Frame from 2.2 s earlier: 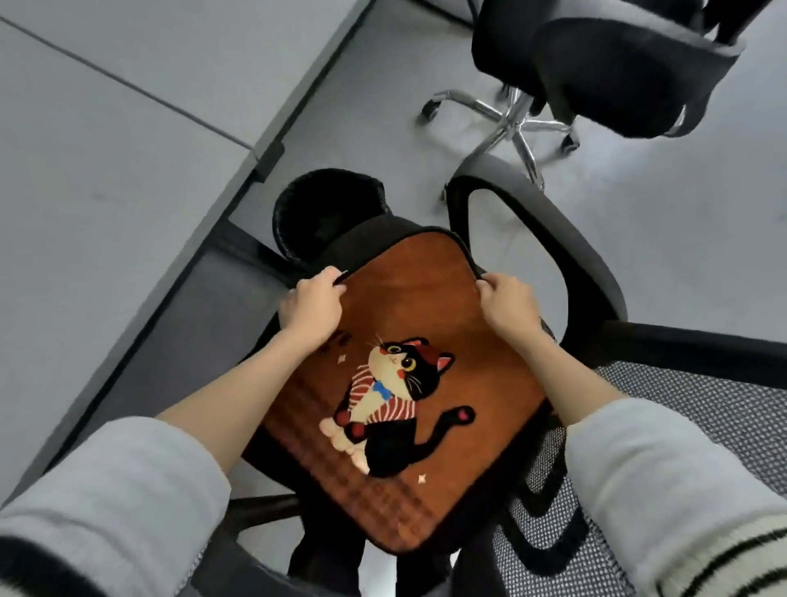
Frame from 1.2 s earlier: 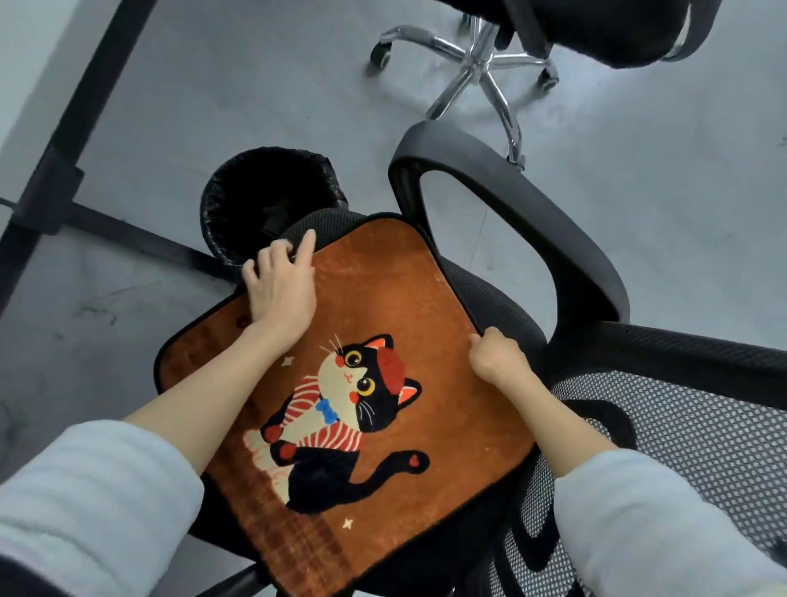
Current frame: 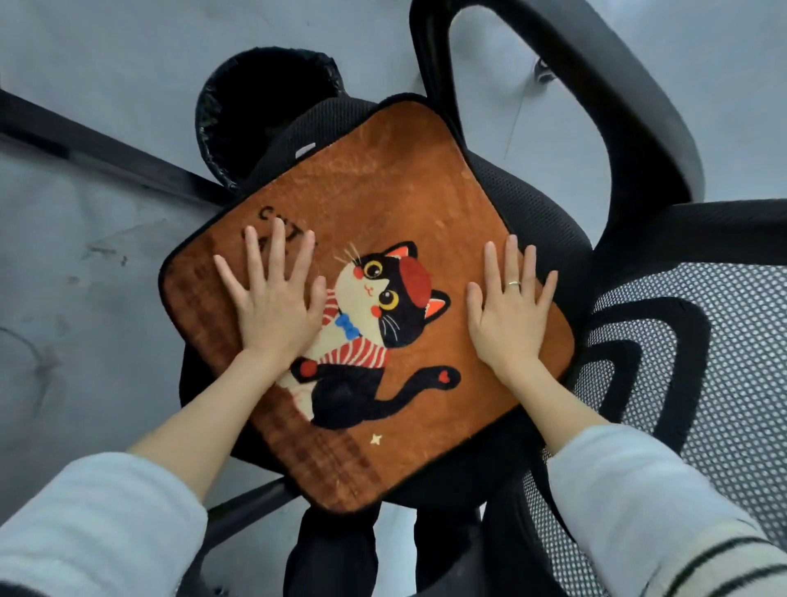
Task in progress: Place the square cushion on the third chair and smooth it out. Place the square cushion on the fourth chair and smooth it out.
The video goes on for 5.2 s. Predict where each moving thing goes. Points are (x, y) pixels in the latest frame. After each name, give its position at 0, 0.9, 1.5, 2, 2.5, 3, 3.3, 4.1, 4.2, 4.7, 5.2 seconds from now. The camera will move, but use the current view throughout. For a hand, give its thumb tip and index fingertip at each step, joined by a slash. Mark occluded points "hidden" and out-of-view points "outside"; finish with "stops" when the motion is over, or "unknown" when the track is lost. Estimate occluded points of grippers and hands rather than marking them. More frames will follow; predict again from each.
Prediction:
left hand: (320, 280)/(311, 233) (371, 473)/(410, 447) (397, 371)/(415, 330) (280, 580)/(293, 499) unknown
right hand: (473, 284)/(493, 247) (475, 335)/(499, 297) (432, 347)/(437, 304) (390, 541)/(397, 475) unknown

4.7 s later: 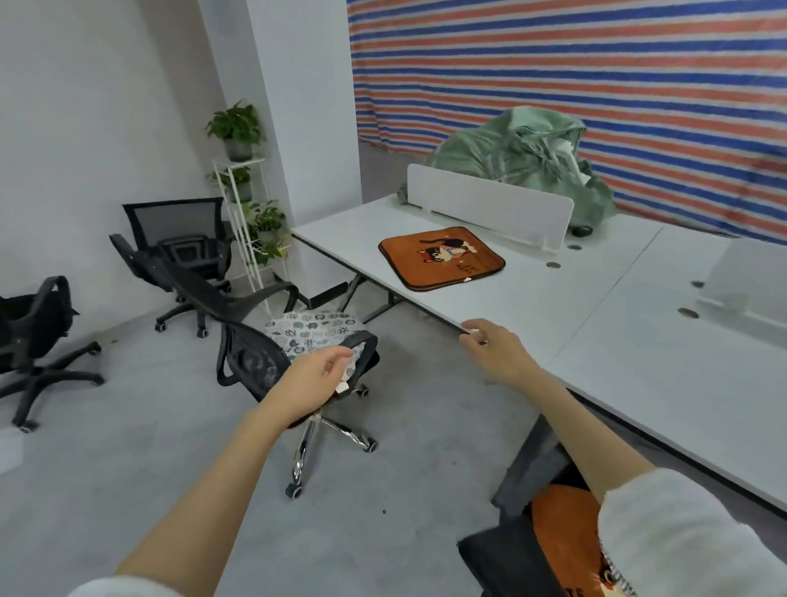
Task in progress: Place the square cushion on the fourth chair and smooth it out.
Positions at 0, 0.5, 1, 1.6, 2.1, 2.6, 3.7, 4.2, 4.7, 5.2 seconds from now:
brown square cat cushion: (441, 256) (441, 256) (441, 256) (441, 256) (439, 255) (481, 237) hidden hidden hidden hidden
left hand: (345, 358)/(357, 351) (364, 281)/(372, 284) (382, 271)/(388, 268) (398, 275)/(396, 268) (394, 269)/(394, 265) (443, 198)/(444, 192) unknown
right hand: (462, 334)/(461, 323) (416, 270)/(420, 266) (414, 273)/(416, 274) (413, 296)/(423, 285) (426, 258)/(425, 264) (495, 167)/(488, 177) unknown

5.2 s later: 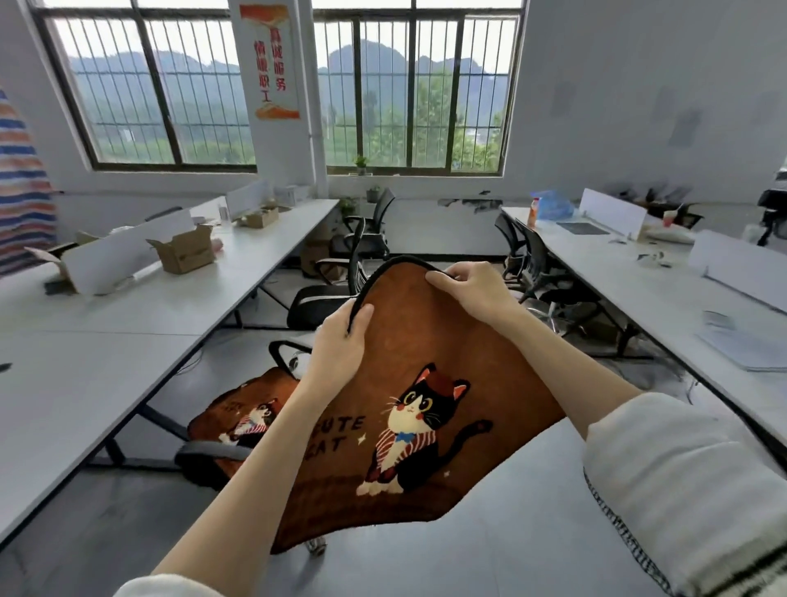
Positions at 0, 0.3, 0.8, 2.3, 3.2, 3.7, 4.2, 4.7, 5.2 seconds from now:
brown square cat cushion: (412, 406) (427, 310) (383, 240) (313, 247) (326, 303) stops
left hand: (370, 301)/(381, 313) (400, 242)/(406, 248) (346, 200)/(347, 204) (287, 231)/(288, 238) (292, 294)/(291, 301) (294, 295)/(284, 290) (323, 292)/(321, 288) (305, 294)/(298, 293) (317, 300)/(315, 296)
right hand: (424, 271)/(430, 286) (446, 236)/(455, 251) (417, 220)/(418, 223) (320, 230)/(320, 234) (326, 274)/(325, 278) (328, 285)/(330, 283) (327, 289)/(328, 287) (334, 290)/(337, 287) (325, 294)/(325, 292)

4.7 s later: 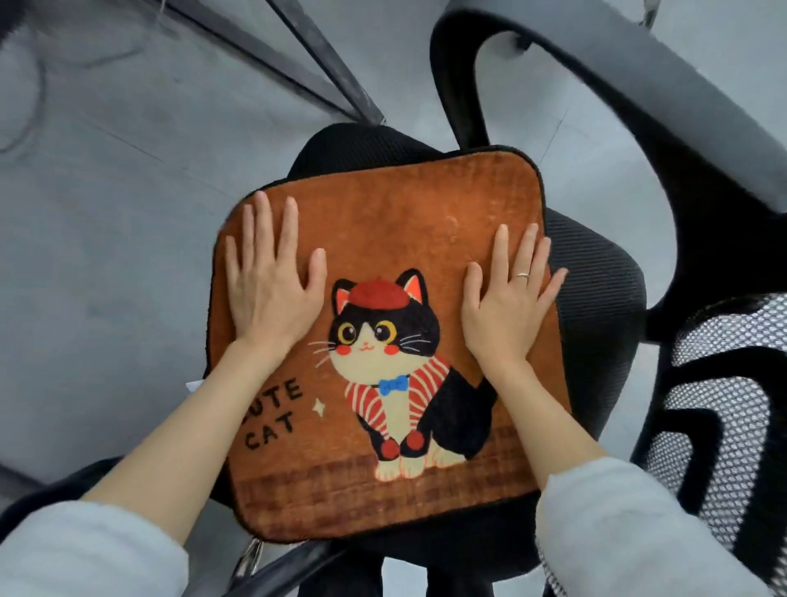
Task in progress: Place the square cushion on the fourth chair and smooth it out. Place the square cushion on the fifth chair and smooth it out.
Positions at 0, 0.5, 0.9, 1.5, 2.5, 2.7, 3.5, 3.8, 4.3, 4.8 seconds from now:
left hand: (315, 249)/(284, 197) (367, 339)/(364, 284) (357, 369)/(361, 316) (370, 454)/(390, 404) outside unknown
right hand: (479, 261)/(509, 223) (419, 307)/(432, 262) (440, 326)/(466, 282) (470, 394)/(504, 359) outside/(283, 596) unknown

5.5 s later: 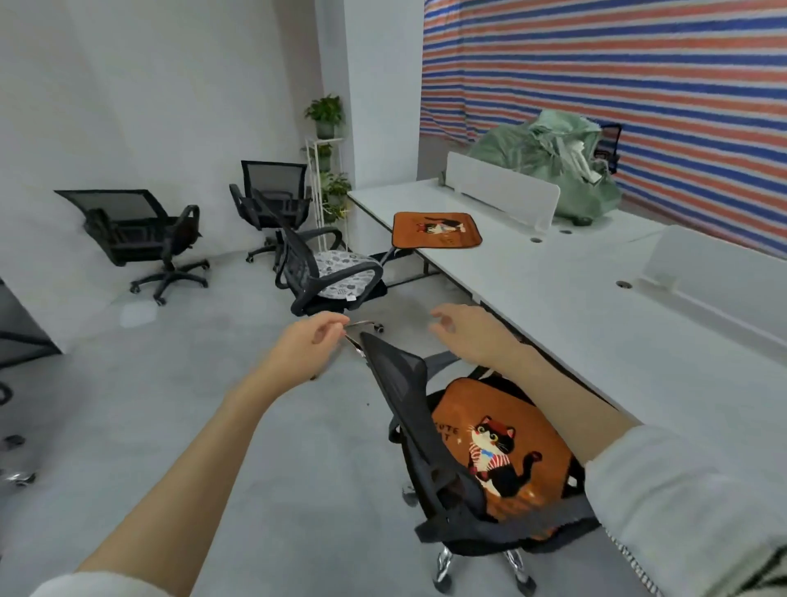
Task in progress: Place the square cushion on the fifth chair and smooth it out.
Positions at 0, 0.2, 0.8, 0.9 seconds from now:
left hand: (338, 324)/(351, 322) (309, 280)/(319, 282) (322, 223)/(329, 226) (330, 218)/(337, 221)
right hand: (432, 323)/(431, 312) (377, 275)/(379, 269) (368, 219)/(374, 221) (376, 216)/(381, 219)

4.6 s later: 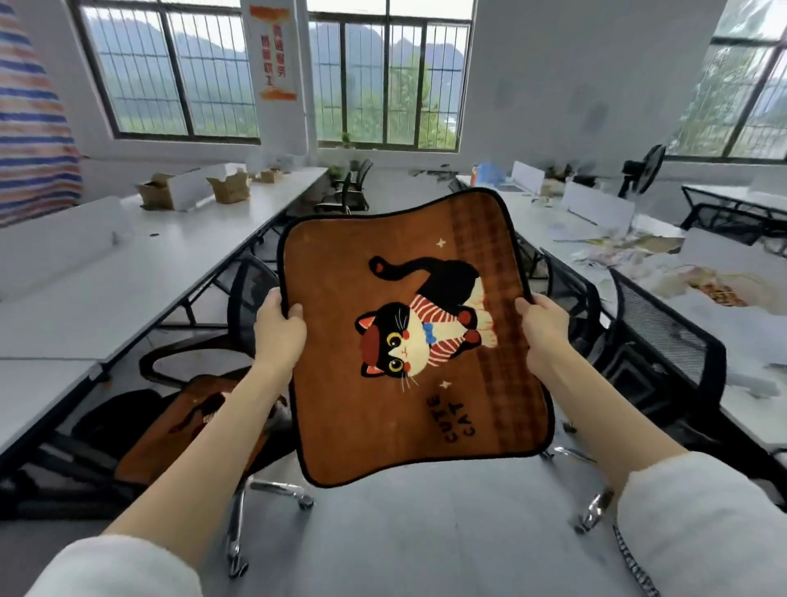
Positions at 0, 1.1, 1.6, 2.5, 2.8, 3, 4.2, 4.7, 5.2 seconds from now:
brown square cat cushion: (416, 338) (411, 200) (413, 185) (404, 171) (395, 163) (384, 161) (343, 174) (342, 200) (340, 202)
left hand: (294, 300)/(298, 285) (371, 190)/(373, 187) (387, 178)/(388, 178) (384, 166)/(385, 166) (378, 159)/(378, 159) (369, 157)/(368, 157) (331, 170)/(332, 171) (325, 196)/(324, 197) (338, 197)/(337, 196)
right hand: (518, 302)/(503, 294) (441, 196)/(438, 196) (433, 180)/(431, 181) (416, 167)/(416, 169) (404, 160)/(403, 159) (392, 159)/(391, 158) (350, 171)/(349, 173) (354, 193)/(355, 195) (343, 197)/(344, 196)

